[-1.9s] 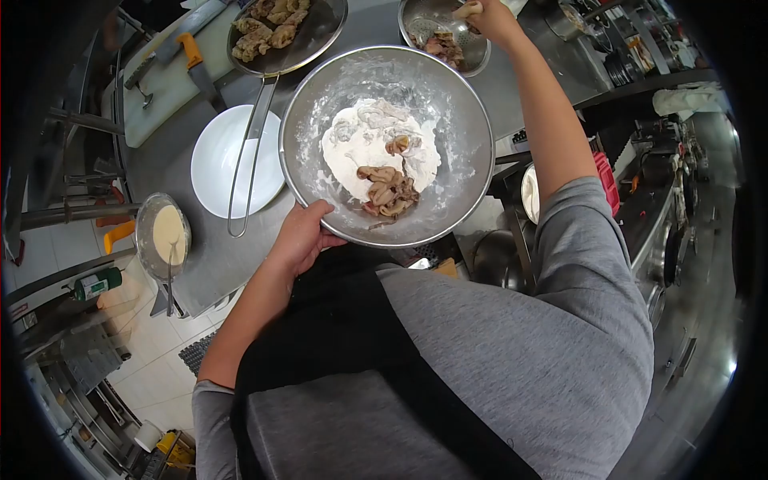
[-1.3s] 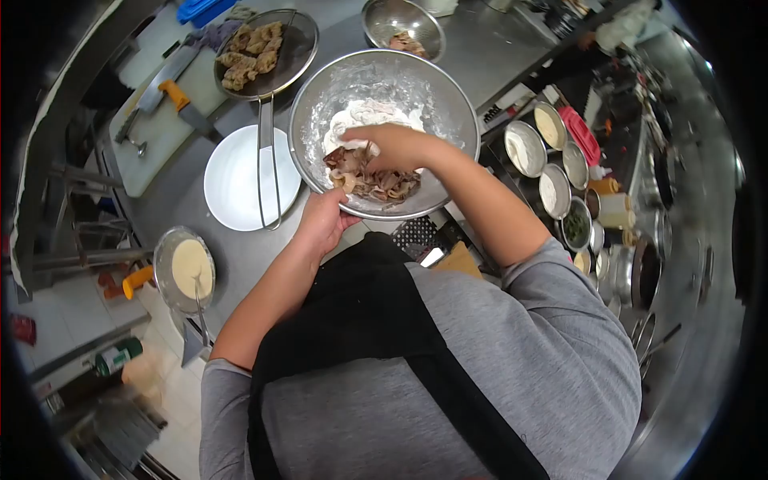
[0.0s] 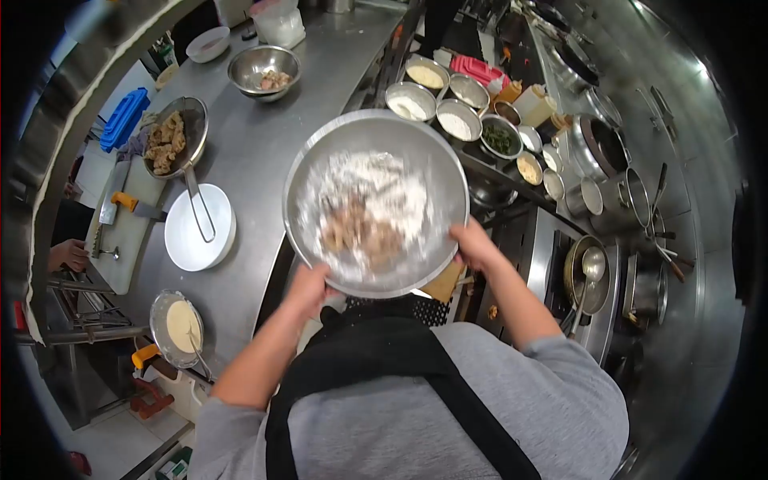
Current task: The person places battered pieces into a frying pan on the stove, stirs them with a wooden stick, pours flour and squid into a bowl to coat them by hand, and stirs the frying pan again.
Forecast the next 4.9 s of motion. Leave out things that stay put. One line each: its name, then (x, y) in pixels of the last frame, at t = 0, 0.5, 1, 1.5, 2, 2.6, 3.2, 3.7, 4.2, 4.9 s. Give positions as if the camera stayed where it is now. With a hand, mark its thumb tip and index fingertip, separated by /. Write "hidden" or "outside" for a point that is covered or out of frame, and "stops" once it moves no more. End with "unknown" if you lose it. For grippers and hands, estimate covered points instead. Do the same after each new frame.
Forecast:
large steel mixing bowl with flour: (376, 203) (376, 169) (373, 196) (367, 199) (361, 202) (346, 216) (354, 198) (333, 171) (311, 135) (289, 127)
handful of raw squid pieces: (356, 228) (370, 214) (368, 211) (366, 233) (364, 240) (349, 256) (338, 221) (322, 180) (299, 155) (291, 163)
left hand: (334, 263)/(338, 246) (334, 218)/(342, 211) (329, 257)/(328, 239) (334, 266)/(330, 237) (342, 263)/(338, 244) (329, 282)/(326, 260) (331, 259)/(330, 239) (308, 229)/(315, 213) (291, 201)/(298, 187) (275, 179)/(274, 171)
right hand: (451, 229)/(442, 219) (441, 197)/(433, 187) (445, 223)/(435, 205) (440, 194)/(456, 165) (400, 261)/(376, 245) (386, 272)/(358, 262) (342, 238)/(322, 202) (335, 205)/(340, 160) (342, 122)/(344, 116) (302, 162)/(277, 147)

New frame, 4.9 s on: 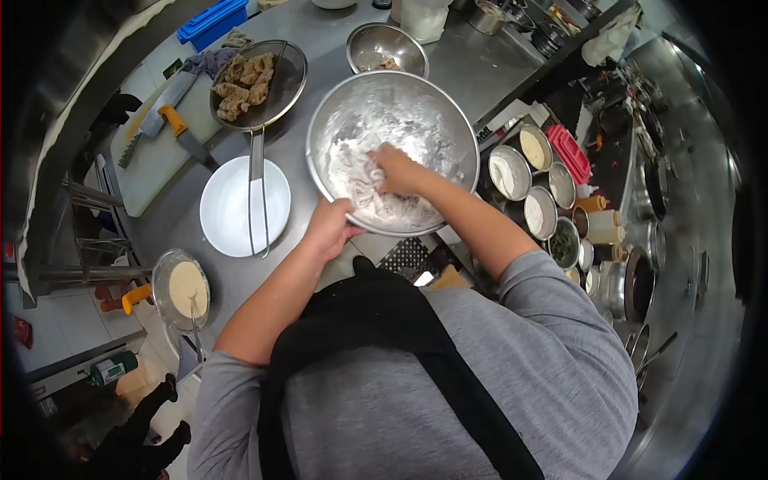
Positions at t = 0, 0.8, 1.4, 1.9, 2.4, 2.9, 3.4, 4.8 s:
large steel mixing bowl with flour: (392, 152) (362, 140) (357, 146) (354, 148) (346, 149) (340, 146) (345, 140) (362, 145)
handful of raw squid pieces: (372, 182) (366, 172) (360, 171) (360, 163) (350, 181) (345, 177) (353, 166) (359, 155)
left hand: (353, 207)/(353, 189) (332, 209)/(333, 203) (324, 208)/(325, 204) (327, 211)/(327, 203) (323, 207)/(323, 196) (320, 203)/(321, 194) (325, 201)/(326, 191) (338, 203)/(338, 192)
right hand: (384, 189)/(366, 157) (386, 138)/(363, 127) (384, 59)/(375, 59) (368, 152)/(344, 139) (355, 190)/(320, 170) (379, 198)/(348, 173) (388, 175)/(359, 154) (396, 166)/(371, 151)

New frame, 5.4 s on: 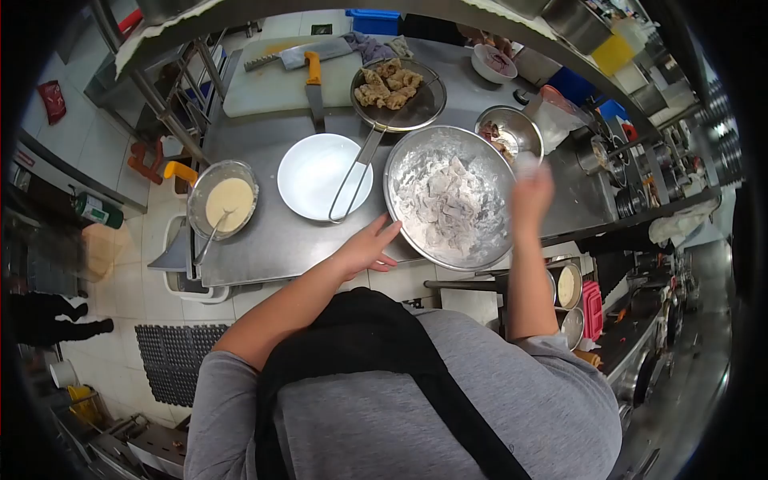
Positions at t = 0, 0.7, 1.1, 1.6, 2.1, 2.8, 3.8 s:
left hand: (399, 224)/(387, 219) (210, 346)/(207, 335) (214, 405)/(209, 403) (225, 367)/(217, 364) (232, 400)/(229, 399) (195, 433)/(193, 431) (124, 408)/(128, 408)
right hand: (519, 170)/(516, 165) (483, 197)/(486, 193) (524, 164)/(527, 155) (480, 175)/(482, 161) (287, 211)/(292, 201) (163, 224)/(165, 217) (40, 332)/(42, 333)

